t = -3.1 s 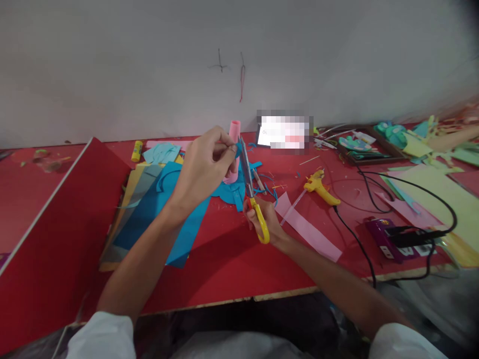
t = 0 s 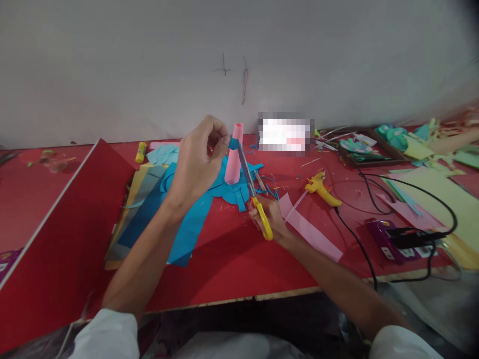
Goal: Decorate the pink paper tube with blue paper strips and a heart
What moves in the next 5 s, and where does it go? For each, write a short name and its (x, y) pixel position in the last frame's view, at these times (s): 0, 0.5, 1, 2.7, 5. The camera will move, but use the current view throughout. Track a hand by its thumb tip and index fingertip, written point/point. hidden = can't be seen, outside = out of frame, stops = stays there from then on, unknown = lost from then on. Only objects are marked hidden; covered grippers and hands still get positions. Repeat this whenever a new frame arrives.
small blue paper heart: (234, 144) (229, 143) (236, 143) (242, 146) (248, 148)
left hand: (231, 138)/(229, 141) (231, 134)/(230, 137) (233, 149)/(243, 139) (241, 151)/(238, 150) (247, 155)/(241, 167)

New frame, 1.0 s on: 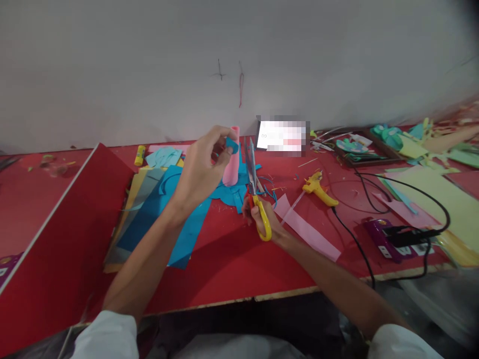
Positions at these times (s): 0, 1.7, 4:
small blue paper heart: (232, 146) (237, 149) (244, 150)
left hand: (229, 152)/(239, 142) (237, 153)/(234, 152) (243, 157)/(237, 169)

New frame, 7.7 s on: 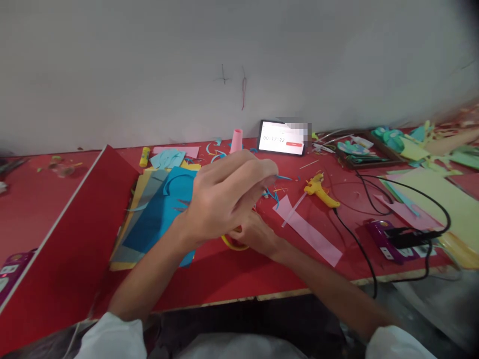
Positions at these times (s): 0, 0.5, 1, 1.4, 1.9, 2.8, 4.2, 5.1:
scissors with yellow and red handles: (225, 235) (187, 234) stops
small blue paper heart: (247, 161) (247, 177) (247, 187) (248, 187) (247, 186) (245, 187) stops
left hand: (265, 174)/(273, 182) (240, 169)/(243, 174) (245, 188)/(245, 191) (246, 186)/(244, 187) (249, 189)/(248, 187) (246, 189)/(247, 191) (249, 186)/(246, 192) (247, 185)/(242, 191)
right hand: (223, 229)/(225, 222) (231, 201)/(231, 207) (248, 189)/(248, 186) (250, 184)/(251, 186) (249, 186)/(252, 188) (250, 187)/(249, 185) (254, 184)/(252, 180) (260, 179)/(257, 185)

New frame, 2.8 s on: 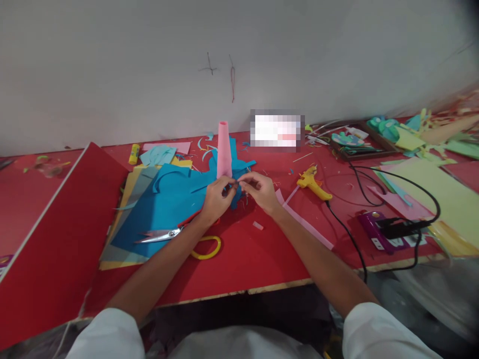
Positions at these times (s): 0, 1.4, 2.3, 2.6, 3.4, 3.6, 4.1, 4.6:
yellow hot glue gun: (311, 183) (311, 183) (311, 183) (311, 183) (296, 179) (296, 175) (278, 154) (263, 153)
right hand: (238, 182)/(239, 180) (242, 179)/(242, 175) (249, 173)/(248, 180) (296, 168)/(294, 168) (302, 188)/(300, 175) (298, 183)/(300, 171) (266, 161)/(267, 150) (253, 158)/(254, 148)

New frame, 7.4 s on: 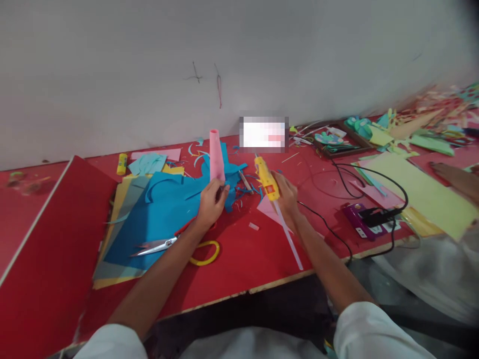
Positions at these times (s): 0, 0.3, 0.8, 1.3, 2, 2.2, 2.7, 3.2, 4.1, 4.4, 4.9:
small blue paper heart: (225, 185) (227, 189) (218, 165) (218, 131) (216, 143) stops
yellow hot glue gun: (267, 179) (296, 183) (299, 186) stops
left hand: (229, 186)/(227, 192) (230, 188)/(232, 191) (220, 167)/(222, 172) (219, 127)/(217, 138) (217, 139)/(210, 143) stops
right hand: (267, 186)/(265, 175) (300, 192)/(299, 180) (280, 159)/(278, 152) (221, 131)/(223, 133) (219, 141)/(223, 144) (220, 140)/(223, 141) (219, 140)/(224, 141) stops

